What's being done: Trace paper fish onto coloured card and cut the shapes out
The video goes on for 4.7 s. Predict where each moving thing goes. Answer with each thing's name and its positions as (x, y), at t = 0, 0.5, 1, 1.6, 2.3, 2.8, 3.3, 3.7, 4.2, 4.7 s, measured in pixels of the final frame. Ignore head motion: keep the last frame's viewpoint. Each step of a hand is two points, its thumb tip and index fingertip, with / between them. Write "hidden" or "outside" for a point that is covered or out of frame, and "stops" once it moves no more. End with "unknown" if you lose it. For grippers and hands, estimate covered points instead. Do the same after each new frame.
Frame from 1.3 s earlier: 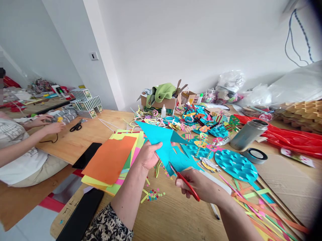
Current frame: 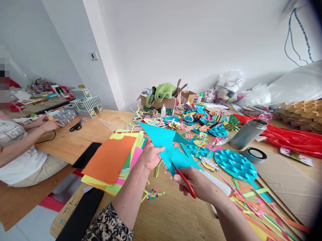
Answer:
red-handled scissors: (182, 177) (181, 175) (182, 175) (182, 175) (184, 177) (213, 169) (236, 169) (269, 170) hidden hidden
large blue card sheet: (160, 137) (160, 137) (163, 139) (165, 140) (163, 139) (136, 132) (97, 153) (104, 163) (103, 166) (102, 171)
small blue card piece with a curved edge: hidden hidden hidden (180, 176) (163, 182) stops
left hand: (170, 147)/(169, 136) (169, 146)/(169, 135) (172, 149)/(172, 141) (174, 150)/(175, 142) (173, 150)/(173, 140) (144, 141)/(144, 130) (108, 165)/(107, 155) (104, 174)/(100, 171) (106, 181)/(95, 172) (141, 194)/(126, 175)
right hand: (170, 176)/(180, 187) (170, 176)/(180, 185) (170, 173)/(180, 186) (170, 172)/(181, 184) (173, 176)/(185, 186) (198, 165)/(204, 179) unknown

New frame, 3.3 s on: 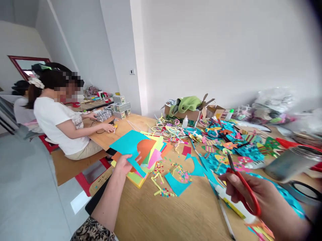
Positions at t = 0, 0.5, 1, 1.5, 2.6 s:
red-handled scissors: (254, 181) (289, 185) outside hidden outside
large blue card sheet: (128, 144) (130, 152) (129, 154) stops
left hand: (134, 155)/(134, 148) (130, 161)/(127, 158) (131, 166)/(125, 157) (159, 181)/(149, 163) (149, 223)/(149, 204)

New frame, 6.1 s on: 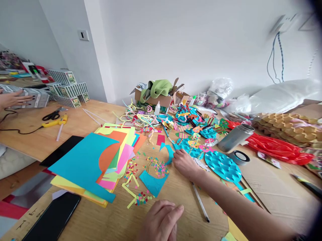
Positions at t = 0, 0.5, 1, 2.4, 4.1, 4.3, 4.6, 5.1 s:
curved blue card offcut: (170, 153) (276, 235) outside hidden hidden hidden hidden hidden
paper fish template: (201, 164) (201, 164) (201, 164) (196, 164) hidden (162, 139) (160, 139) (158, 139)
left hand: (172, 219)/(184, 208) (168, 219)/(178, 205) (166, 213)/(174, 199) (165, 214)/(174, 200) (166, 216)/(176, 202) (166, 216)/(176, 202) (165, 216)/(176, 202) (143, 186)/(146, 172)
right hand: (174, 161)/(175, 163) outside outside (198, 171)/(199, 163) unknown

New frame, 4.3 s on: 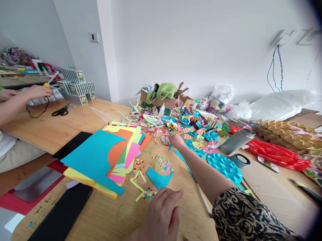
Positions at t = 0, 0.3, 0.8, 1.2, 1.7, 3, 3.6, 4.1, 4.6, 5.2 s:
small blue card piece with a curved edge: (159, 179) (159, 179) (159, 179) (159, 179) (159, 179) (157, 181) (168, 182) (140, 166) (142, 167) (148, 168)
yellow zigzag paper strip: (138, 185) (138, 185) (138, 185) (138, 185) (136, 177) (154, 139) stops
thin yellow-green paper strip: hidden hidden hidden hidden hidden hidden (155, 162) (153, 164) (157, 164) (304, 232)
left hand: (175, 208)/(185, 195) (175, 208)/(185, 195) (155, 180)/(157, 167) (124, 160)/(120, 150) (124, 160)/(120, 150) (144, 168)/(146, 160) (155, 171)/(150, 162) (131, 160)/(125, 154) (131, 160)/(126, 153) (138, 166)/(131, 156)
right hand: (167, 139)/(170, 137) (166, 141)/(168, 139) (166, 144)/(165, 143) (149, 197)/(145, 197) (140, 189)/(138, 190) (154, 181)/(155, 172) (160, 174)/(164, 172) (152, 167)/(157, 170) (160, 170)/(159, 174) outside

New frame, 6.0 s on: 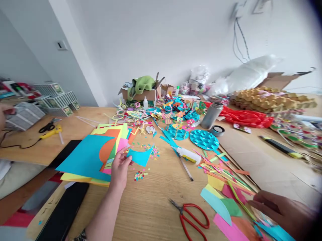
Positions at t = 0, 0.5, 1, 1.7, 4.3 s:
small blue card piece with a curved edge: (140, 157) (149, 156) (168, 136) (166, 138) (159, 128)
left hand: (134, 156)/(128, 147) (145, 154)/(143, 146) (153, 133)/(155, 130) (154, 134)/(154, 130) (153, 128)/(150, 126)

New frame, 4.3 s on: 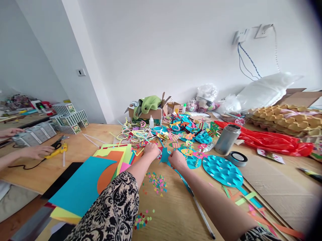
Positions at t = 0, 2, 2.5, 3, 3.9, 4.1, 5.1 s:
small blue card piece with a curved edge: (166, 157) (160, 157) (162, 162) (163, 167) stops
right hand: (166, 154)/(169, 159) (164, 154)/(161, 155) (177, 159)/(174, 161) (191, 165)/(189, 169) outside outside (204, 199)/(205, 187)

